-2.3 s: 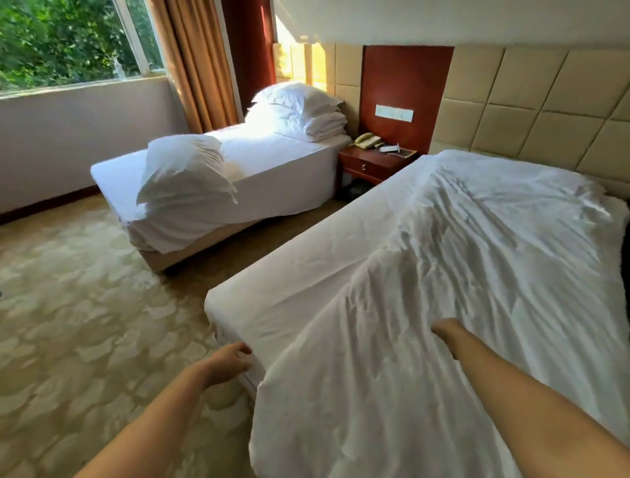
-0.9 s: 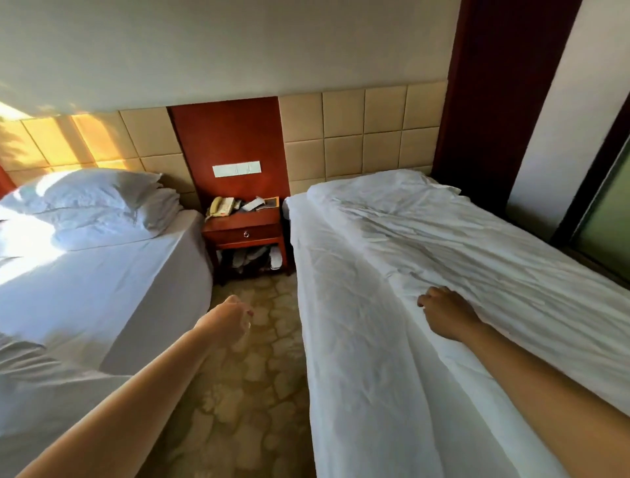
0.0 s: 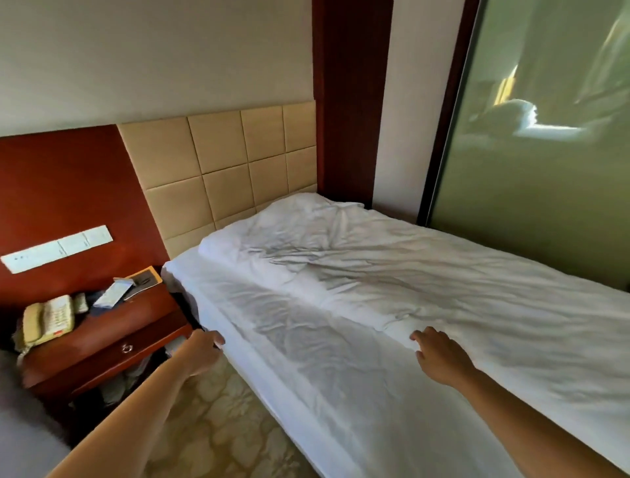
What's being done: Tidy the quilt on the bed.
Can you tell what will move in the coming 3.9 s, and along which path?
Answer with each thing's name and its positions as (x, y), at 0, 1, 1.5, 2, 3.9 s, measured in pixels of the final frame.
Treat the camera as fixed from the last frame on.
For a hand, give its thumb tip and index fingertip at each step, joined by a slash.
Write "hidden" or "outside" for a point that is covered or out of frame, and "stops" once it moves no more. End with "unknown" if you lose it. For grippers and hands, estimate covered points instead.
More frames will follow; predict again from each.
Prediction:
white quilt: (443, 291) (443, 291) (300, 234) (327, 264) (421, 341)
left hand: (215, 349)/(221, 344) (200, 239)/(197, 247) (226, 216)/(229, 219) (214, 223)/(208, 234) (364, 386)/(348, 383)
right hand: (419, 347)/(410, 331) (250, 254)/(264, 240) (248, 234)/(250, 227) (235, 250)/(242, 246) outside

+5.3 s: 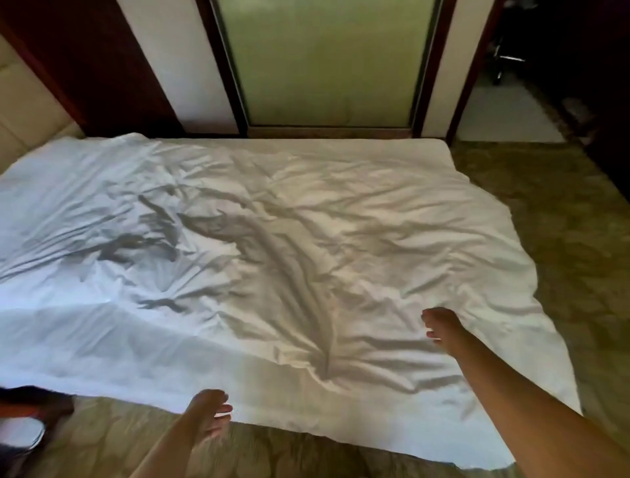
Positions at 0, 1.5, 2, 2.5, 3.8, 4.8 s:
white quilt: (276, 246) (191, 270) (291, 254) stops
right hand: (427, 319)/(425, 322) (102, 311)/(118, 306) (121, 244)/(134, 244) (282, 252)/(294, 240) outside outside

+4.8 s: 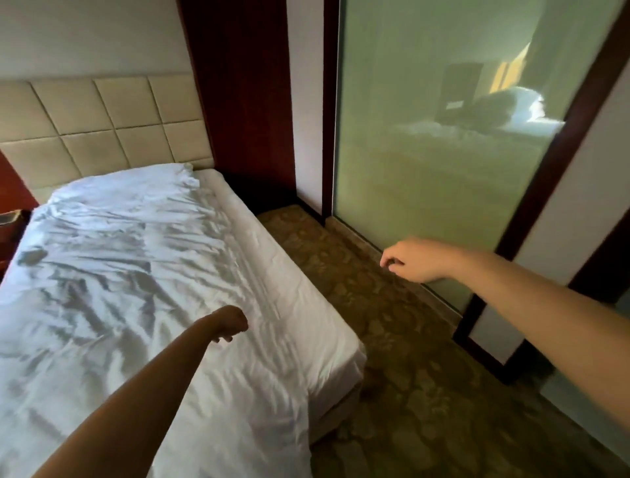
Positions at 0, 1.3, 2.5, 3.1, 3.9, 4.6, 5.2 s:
white quilt: (133, 286) (133, 286) (133, 286) (133, 286) (155, 172) (158, 175) (161, 176)
left hand: (240, 325)/(243, 326) (288, 165)/(282, 168) (217, 140)/(213, 143) (198, 158)/(193, 163) (187, 181)/(186, 185) (191, 177)/(195, 182) (202, 184)/(208, 186)
right hand: (388, 260)/(378, 261) (336, 143)/(331, 148) (242, 122)/(244, 127) (202, 141)/(194, 142) (180, 160)/(181, 162) (188, 163)/(190, 169) (185, 153)/(189, 165)

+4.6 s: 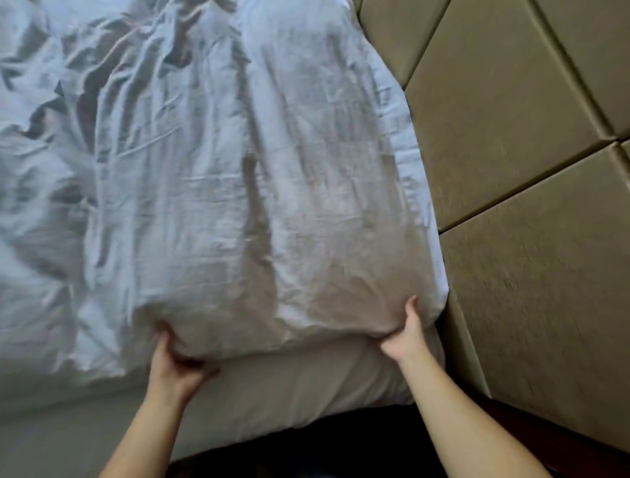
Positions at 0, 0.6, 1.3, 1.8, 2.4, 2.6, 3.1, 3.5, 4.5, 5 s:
white quilt: (197, 187) (141, 196) (113, 172) (113, 172) (113, 172) (113, 172) outside outside outside outside
left hand: (177, 311)/(202, 318) (198, 344)/(217, 361) outside unknown
right hand: (408, 288)/(378, 293) (431, 286)/(389, 293) outside outside outside outside outside outside outside outside

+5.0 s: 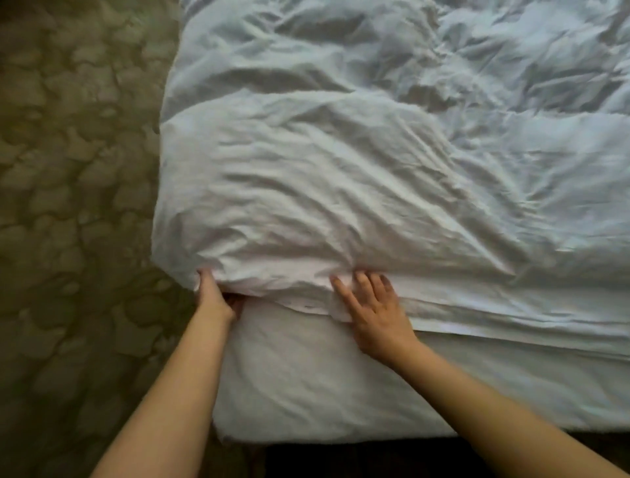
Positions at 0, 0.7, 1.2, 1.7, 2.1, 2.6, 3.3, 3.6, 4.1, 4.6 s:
white quilt: (423, 158) (383, 175) (339, 193) (232, 176) (246, 174) outside hidden hidden hidden hidden
left hand: (203, 257)/(223, 265) (189, 320)/(198, 320) (186, 288)/(207, 289) (112, 286)/(123, 287) (108, 294)/(118, 294) outside outside outside unknown
right hand: (354, 319)/(342, 278) (353, 336)/(338, 311) (241, 358)/(253, 312) (181, 290)/(186, 289) (172, 312)/(172, 300) outside outside outside unknown

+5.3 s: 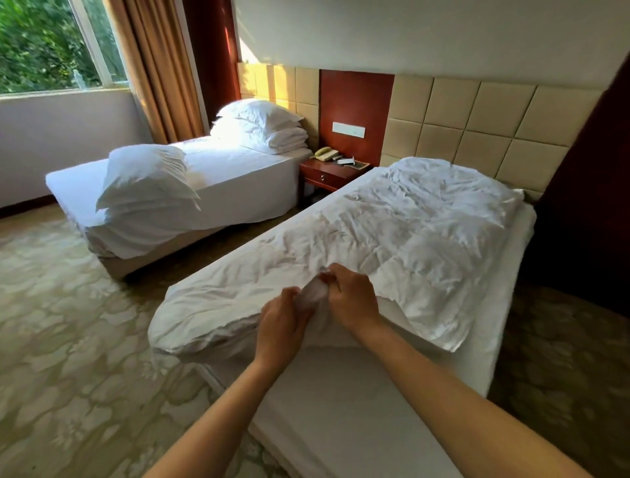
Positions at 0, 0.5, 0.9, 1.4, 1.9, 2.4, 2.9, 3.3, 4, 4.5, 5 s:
white quilt: (379, 241) (360, 238) (362, 237) (376, 244) (365, 267) (361, 290) (359, 266) (379, 260) (397, 254) stops
left hand: (315, 303)/(302, 293) (306, 316)/(310, 307) (249, 297)/(247, 273) (233, 257)/(239, 252) (205, 298)/(215, 299) (186, 337)/(195, 338) (178, 285)/(185, 288) (247, 237)/(252, 237) (338, 210)/(348, 205) (240, 213)/(247, 210) (201, 176)/(211, 174)
right hand: (324, 270)/(319, 275) (352, 238)/(351, 246) (344, 186)/(346, 197) (495, 222)/(505, 241) (383, 404)/(377, 417) outside outside (493, 332)/(499, 344) (400, 234)/(425, 232) (319, 237)/(332, 244) (253, 199)/(260, 212)

